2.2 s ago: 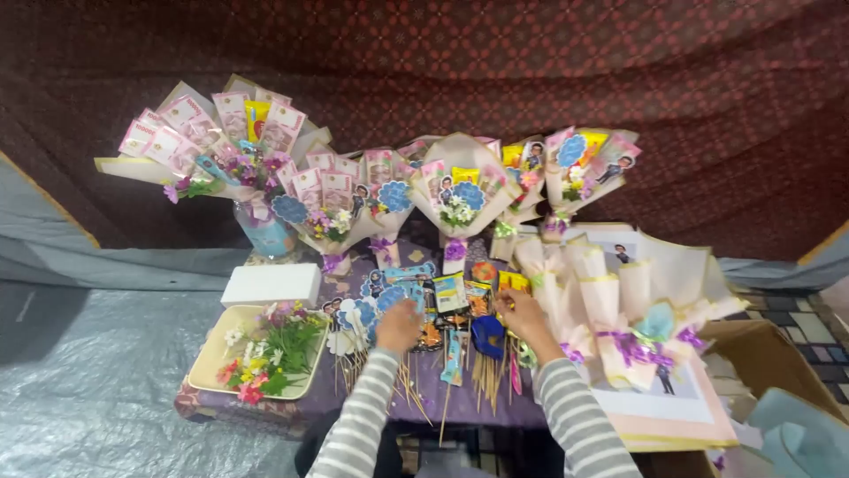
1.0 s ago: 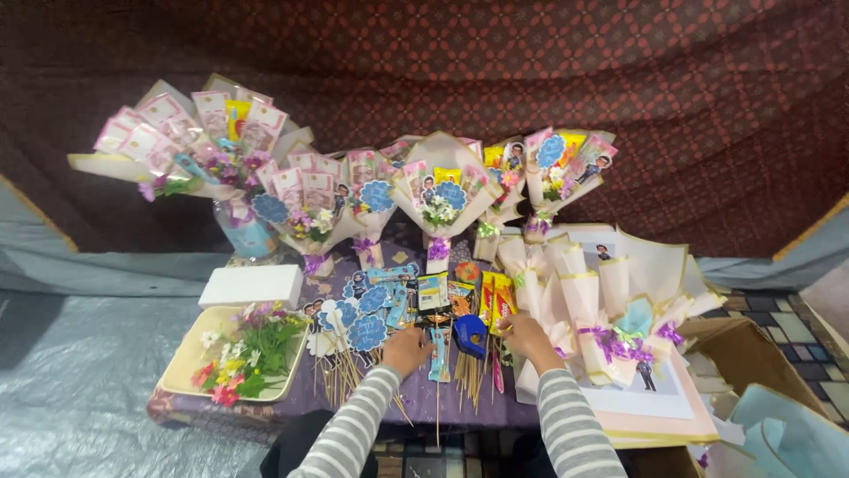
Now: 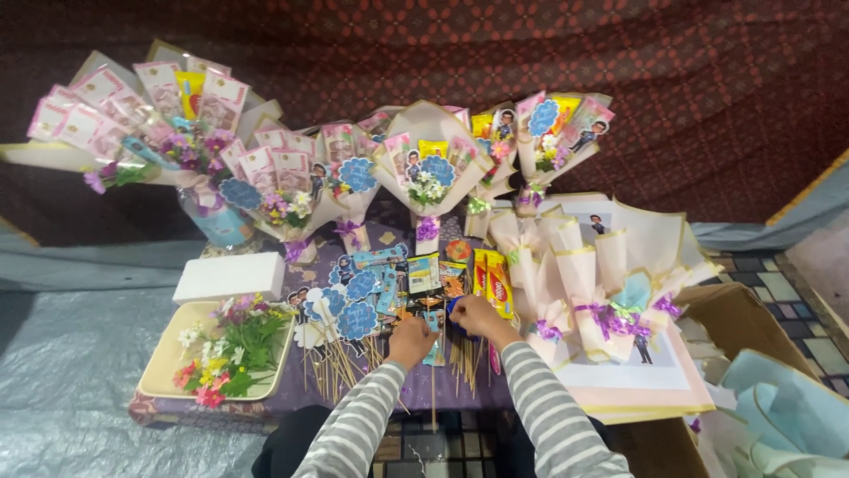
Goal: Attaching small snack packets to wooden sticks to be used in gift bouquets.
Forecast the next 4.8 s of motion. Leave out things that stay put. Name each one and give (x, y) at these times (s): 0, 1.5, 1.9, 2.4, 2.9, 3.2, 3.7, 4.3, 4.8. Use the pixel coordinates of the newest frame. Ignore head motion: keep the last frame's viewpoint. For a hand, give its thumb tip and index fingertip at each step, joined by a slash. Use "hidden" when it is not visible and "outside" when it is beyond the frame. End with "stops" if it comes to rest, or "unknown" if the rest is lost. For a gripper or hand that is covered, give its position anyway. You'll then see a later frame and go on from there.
blue, yellow and black snack packet: (423, 275) (394, 266) (409, 267) (416, 270) (416, 269) (421, 270) (414, 267) (411, 266) (401, 262)
blue tape dispenser: (455, 309) (455, 309) (455, 309) (455, 309) (460, 294) (448, 268) (445, 281) (441, 281) (428, 274)
thin wooden stick: hidden (428, 304) (439, 306) hidden hidden hidden (455, 292) (457, 302) (459, 310)
left hand: (439, 335)/(427, 339) (410, 282)/(401, 275) (424, 285)/(412, 277) (432, 286)/(420, 278) (430, 281)/(424, 279) (433, 283)/(429, 275) (419, 285)/(418, 275) (418, 283)/(418, 272) (417, 276)/(413, 270)
right hand: (452, 316)/(453, 318) (424, 317)/(417, 327) (428, 313)/(423, 320) (475, 318)/(478, 320) (466, 319)/(467, 312) (460, 296)/(452, 287) (477, 287)/(459, 286) (463, 290)/(454, 291) (455, 293)/(460, 296)

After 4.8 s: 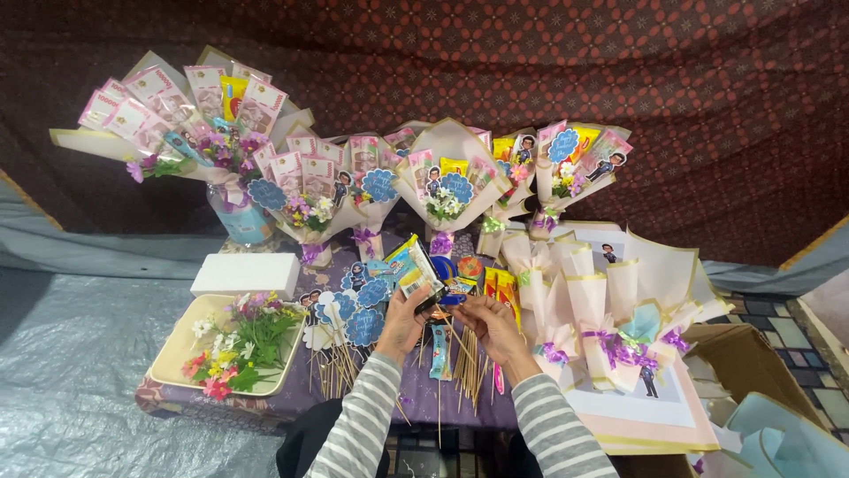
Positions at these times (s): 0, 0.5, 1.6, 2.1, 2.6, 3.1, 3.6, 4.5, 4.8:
blue tape dispenser: (444, 280) (436, 283) (427, 281) (428, 279) (428, 278) hidden hidden hidden hidden
thin wooden stick: (467, 323) (461, 328) (457, 330) (459, 337) (448, 322) (454, 308) (451, 312) (448, 311) (448, 319)
left hand: (429, 285)/(426, 279) (428, 285)/(419, 276) (413, 284)/(409, 281) (418, 288)/(410, 276) (414, 282)/(411, 286) (437, 291)/(398, 287) (443, 285)/(400, 284) (438, 292)/(417, 281) (437, 291)/(425, 284)
right hand: (464, 305)/(469, 309) (458, 309)/(468, 313) (453, 307)/(462, 312) (462, 304)/(468, 313) (444, 312)/(457, 322) (456, 298)/(458, 295) (446, 303)/(465, 287) (439, 307)/(446, 302) (440, 308)/(441, 304)

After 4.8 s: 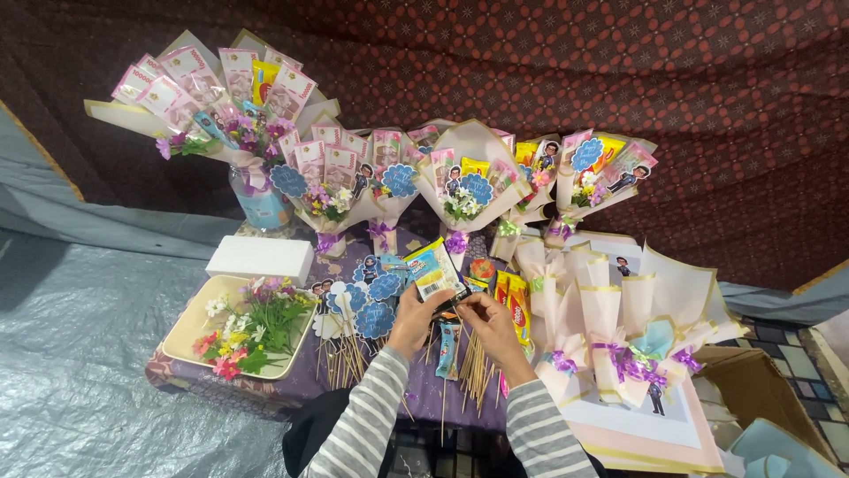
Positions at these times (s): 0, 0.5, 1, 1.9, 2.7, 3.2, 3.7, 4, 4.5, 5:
blue, yellow and black snack packet: (435, 272) (439, 280) (432, 272) (456, 282) (465, 277) (519, 279) (503, 295) (506, 302) stops
blue tape dispenser: hidden hidden hidden (430, 284) (438, 285) (443, 292) (449, 292) (446, 288) (467, 285) hidden
thin wooden stick: (464, 319) (458, 335) (456, 314) hidden hidden hidden hidden hidden hidden hidden
left hand: (456, 290)/(443, 282) (457, 300)/(449, 290) (454, 298)/(413, 283) (449, 285)/(443, 286) (454, 297)/(450, 293) (435, 298)/(444, 281) (436, 291)/(421, 261) (434, 289)/(420, 261) (430, 325)/(425, 340) (423, 336)/(421, 345)
right hand: (457, 307)/(458, 303) (457, 308)/(458, 310) (451, 308)/(455, 312) (460, 303)/(462, 300) (458, 300)/(487, 276) (521, 295)/(535, 283) (507, 305)/(518, 291) (450, 307)/(465, 276) (472, 299)/(502, 280) (472, 300)/(483, 294)

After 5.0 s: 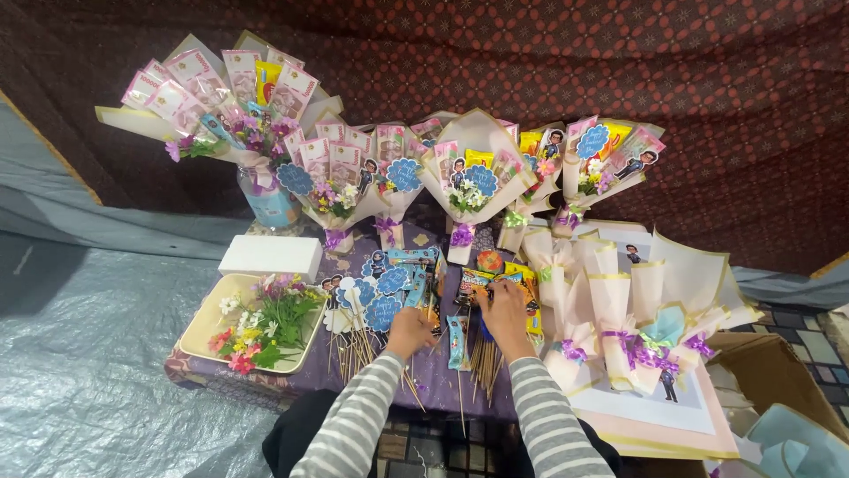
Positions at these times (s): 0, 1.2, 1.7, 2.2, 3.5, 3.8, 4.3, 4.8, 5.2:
blue, yellow and black snack packet: (432, 297) (408, 269) (420, 268) (403, 260) (413, 266) (411, 266) (414, 271) (417, 266) (400, 264)
thin wooden stick: hidden (436, 291) (450, 300) (449, 295) (440, 308) (439, 305) (437, 310) (443, 305) (439, 325)
left hand: (432, 329)/(430, 338) (420, 284)/(402, 271) (435, 279)/(406, 268) (415, 269)/(404, 256) (429, 283)/(404, 271) (428, 282)/(402, 269) (431, 282)/(406, 274) (438, 282)/(407, 272) (415, 277)/(397, 270)
right hand: (478, 292)/(489, 286) (440, 301)/(442, 298) (456, 299)/(446, 304) (460, 312)/(455, 303) (444, 312)/(432, 307) (437, 306)/(435, 298) (443, 311)/(430, 303) (447, 302)/(444, 304) (439, 341)/(438, 345)

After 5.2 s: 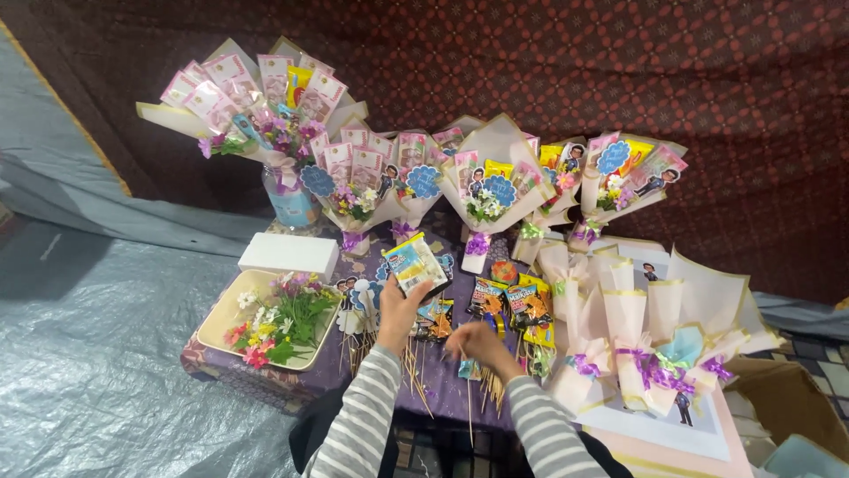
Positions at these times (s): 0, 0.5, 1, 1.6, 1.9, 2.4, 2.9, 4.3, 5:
blue tape dispenser: (492, 323) (492, 323) (497, 328) (493, 299) (478, 294) (459, 305) (455, 308) (475, 280) hidden
blue, yellow and black snack packet: (415, 267) (423, 275) (429, 275) (456, 285) (444, 285) (431, 295) (426, 297) (441, 271) (445, 274)
thin wooden stick: (450, 330) (445, 350) hidden hidden hidden hidden hidden (478, 333) (481, 309)
left hand: (430, 280)/(412, 273) (437, 293)/(427, 280) (447, 293)/(436, 285) (474, 309)/(465, 294) (458, 305)/(452, 293) (442, 316)/(430, 303) (437, 318)/(426, 306) (451, 290)/(450, 278) (464, 287)/(446, 280)
right hand: (449, 347)/(448, 351) (431, 376)/(438, 347) (475, 349)/(513, 319) (480, 326)/(504, 280) (470, 327)/(482, 289) (462, 305)/(458, 310) (462, 305)/(467, 320) (489, 306)/(493, 287) (485, 314)/(504, 276)

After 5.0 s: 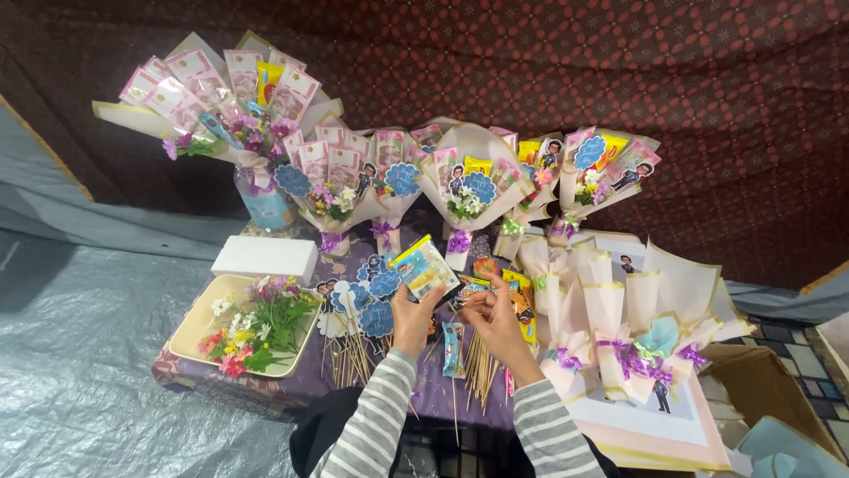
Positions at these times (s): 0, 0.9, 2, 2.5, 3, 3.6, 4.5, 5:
blue, yellow and black snack packet: (426, 272) (429, 270) (437, 272) (431, 268) (425, 270) (433, 277) (436, 276) (457, 291)
thin wooden stick: (463, 307) (454, 307) hidden (457, 306) (454, 311) (446, 332) (452, 331) hidden
left hand: (446, 285)/(428, 278) (454, 283)/(415, 275) (448, 289)/(435, 278) (451, 283)/(417, 274) (448, 287)/(432, 277) (447, 298)/(437, 290) (448, 300)/(432, 280) (452, 314)/(440, 297)
right hand: (467, 311)/(485, 273) (452, 302)/(464, 268) (452, 296)/(470, 268) (454, 296)/(473, 272) (447, 304)/(466, 272) (454, 301)/(472, 279) (446, 307)/(467, 279) (465, 294)/(482, 264)

